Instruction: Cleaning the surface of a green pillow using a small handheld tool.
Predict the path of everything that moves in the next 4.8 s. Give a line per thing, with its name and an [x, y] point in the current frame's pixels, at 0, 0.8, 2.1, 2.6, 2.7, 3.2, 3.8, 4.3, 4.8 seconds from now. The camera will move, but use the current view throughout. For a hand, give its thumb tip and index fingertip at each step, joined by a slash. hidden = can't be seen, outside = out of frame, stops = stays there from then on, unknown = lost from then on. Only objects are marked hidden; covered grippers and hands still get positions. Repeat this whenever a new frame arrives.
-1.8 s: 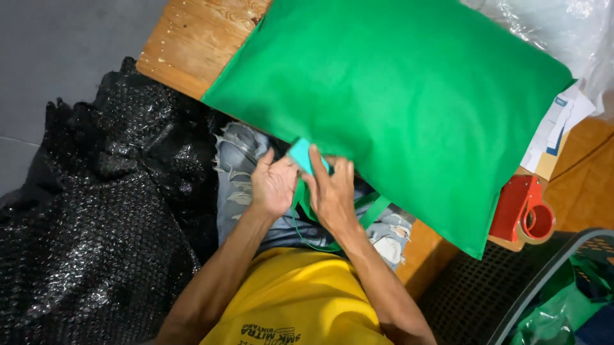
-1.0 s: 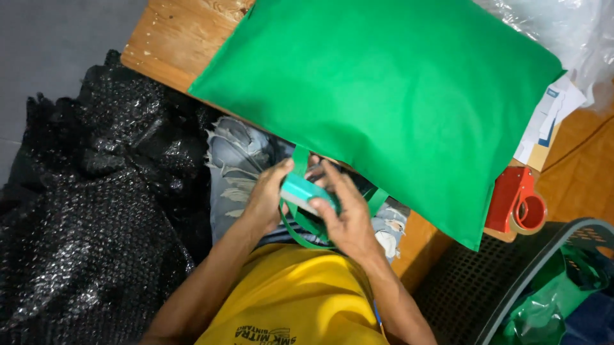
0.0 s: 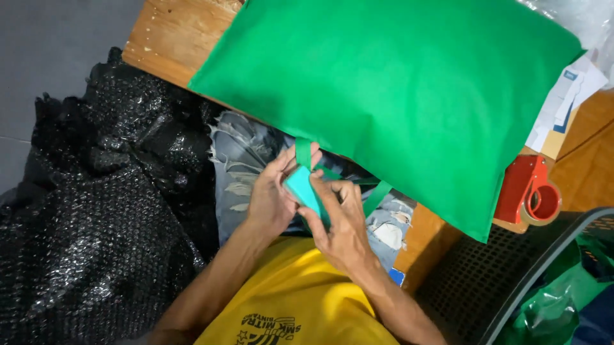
pillow in green carry bag: [393, 77] [401, 72] [389, 83] [385, 78] [389, 77] [393, 71] [378, 12] [370, 14] [364, 12]
small teal brush: [306, 193] [327, 168] [326, 219] [382, 184] [383, 186] [514, 192] [522, 68] [395, 21] [247, 61]
left hand: [287, 153]/[306, 142] [301, 132]/[313, 108] [279, 201]/[287, 213] [288, 201]/[296, 213] [288, 202]/[294, 214] [242, 144]/[206, 126] [255, 122]/[245, 117] [389, 151]/[381, 146] [186, 67]/[194, 75]
right hand: [302, 210]/[312, 178] [319, 185]/[339, 152] [322, 232]/[328, 203] [383, 196]/[374, 176] [379, 203]/[382, 177] [499, 192]/[548, 186] [509, 69]/[544, 52] [388, 43]/[414, 1] [246, 84]/[238, 52]

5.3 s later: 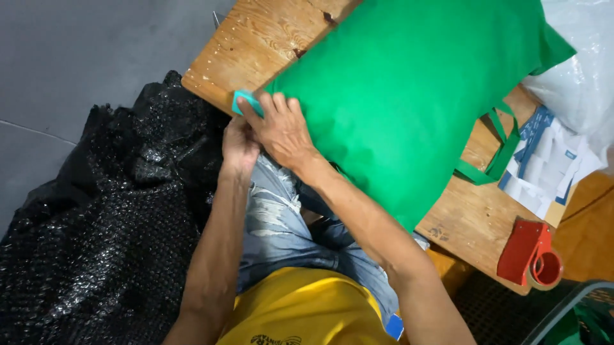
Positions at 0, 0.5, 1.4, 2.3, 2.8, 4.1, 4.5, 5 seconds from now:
pillow in green carry bag: [417, 81] [404, 80] [404, 95] [395, 100] [384, 108] [373, 113] [373, 117] [403, 109]
small teal brush: [250, 105] [286, 125] [306, 172] [339, 186] [357, 194] [380, 235] [407, 257] [408, 231]
left hand: [251, 112]/[249, 112] [260, 108]/[262, 111] [278, 115]/[283, 119] [308, 137]/[314, 133] [323, 164]/[324, 171] [361, 219]/[364, 218] [360, 216]/[366, 219] [286, 70]/[274, 59]
right hand: [250, 117]/[242, 105] [290, 138]/[276, 125] [311, 181]/[301, 166] [346, 212]/[340, 202] [355, 206]/[348, 194] [384, 246]/[378, 227] [399, 270]/[417, 250] [410, 234]/[417, 216]

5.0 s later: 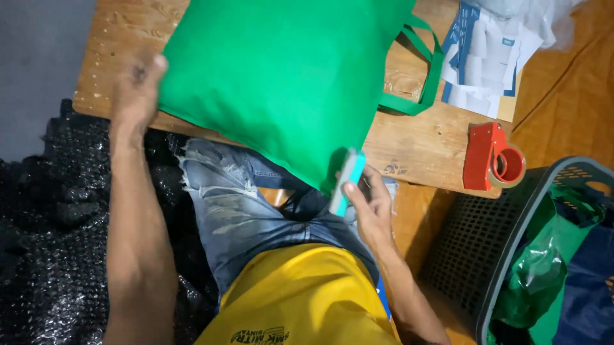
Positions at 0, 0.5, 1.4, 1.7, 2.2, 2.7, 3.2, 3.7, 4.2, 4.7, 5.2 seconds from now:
pillow in green carry bag: [293, 58] [302, 55] [307, 22] [274, 47] [310, 44] [321, 46] [318, 46] [320, 45] [308, 46] stops
small teal brush: [347, 182] [424, 125] [410, 72] [437, 14] [348, 44] [172, 104] [168, 126] [168, 124] [180, 128] [211, 131] [240, 147]
left hand: [161, 59]/[150, 52] [263, 160]/[254, 152] [187, 57]/[167, 66] [270, 156]/[234, 146] [274, 152]/[265, 154] [166, 122]/[168, 125] [160, 130]/[170, 125] [154, 115]/[163, 117] [193, 128]/[195, 126] [221, 135]/[220, 131] [246, 144]/[252, 137]
right hand: [348, 184]/[354, 164] [407, 138]/[444, 115] [395, 90]/[432, 68] [432, 28]/outside [343, 60]/[366, 21] [183, 123]/[161, 93] [181, 142]/[160, 131] [174, 136]/[162, 131] [187, 136]/[168, 128] [217, 139]/[202, 130] [247, 156]/[232, 147]

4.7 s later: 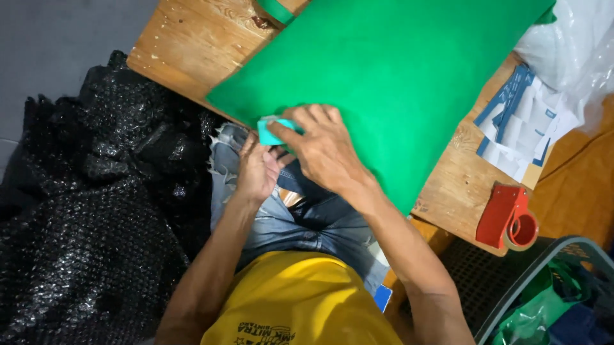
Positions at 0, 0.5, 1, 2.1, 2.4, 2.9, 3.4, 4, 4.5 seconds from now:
pillow in green carry bag: [384, 72] [379, 72] [376, 67] [378, 83] [370, 83] [367, 83] [376, 85] [395, 72] [393, 70]
small teal brush: [278, 131] [299, 153] [334, 188] [374, 208] [388, 234] [394, 250] [391, 258] [443, 184] [527, 136]
left hand: [269, 132]/[269, 128] [292, 147]/[299, 141] [305, 163]/[308, 156] [359, 190]/[369, 196] [345, 186]/[347, 207] [354, 199]/[358, 211] [374, 207]/[372, 224] [324, 139]/[313, 136] [317, 86]/[291, 98]
right hand: [282, 141]/[269, 128] [304, 164]/[291, 151] [338, 200]/[328, 189] [380, 220]/[369, 209] [397, 246]/[382, 240] [398, 259]/[391, 249] [393, 268]/[389, 256] [455, 183]/[452, 170] [528, 130]/[534, 139]

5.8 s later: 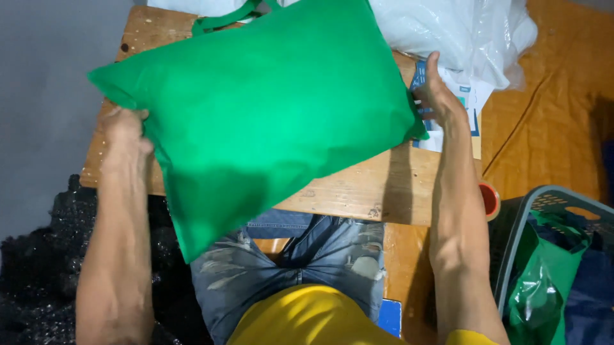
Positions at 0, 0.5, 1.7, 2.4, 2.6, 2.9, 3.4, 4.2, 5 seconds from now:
pillow in green carry bag: [264, 115] [267, 46] [294, 140] [294, 99] [295, 100] [295, 103] [296, 106] stops
left hand: [151, 99]/[146, 84] [111, 61]/[102, 34] [183, 197]/[168, 157] [213, 87]/[185, 71] [211, 97]/[184, 69] [267, 153]/[241, 74] [243, 122]/[216, 67] [256, 102]/[202, 36] [275, 103]/[248, 57]
right hand: [438, 53]/[414, 87] [478, 49]/[419, 62] [414, 211]/[423, 187] [381, 102]/[400, 79] [362, 132]/[396, 101] [350, 148]/[399, 101] [371, 125]/[397, 93] [367, 92]/[381, 103] [338, 108]/[369, 79]

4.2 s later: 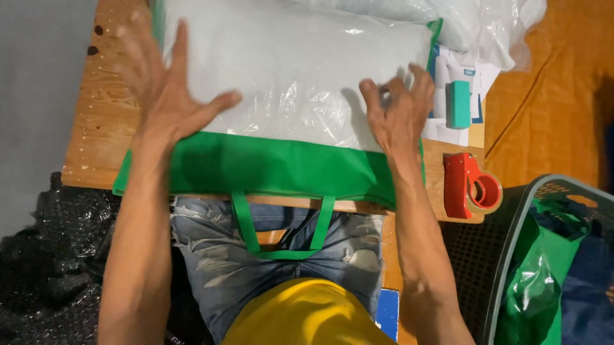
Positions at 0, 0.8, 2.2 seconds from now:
left hand: [242, 96]/[179, 20] [264, 95]/[233, 43] [261, 69]/[220, 24]
right hand: [366, 82]/[380, 93] [334, 99]/[367, 65] [318, 89]/[364, 53]

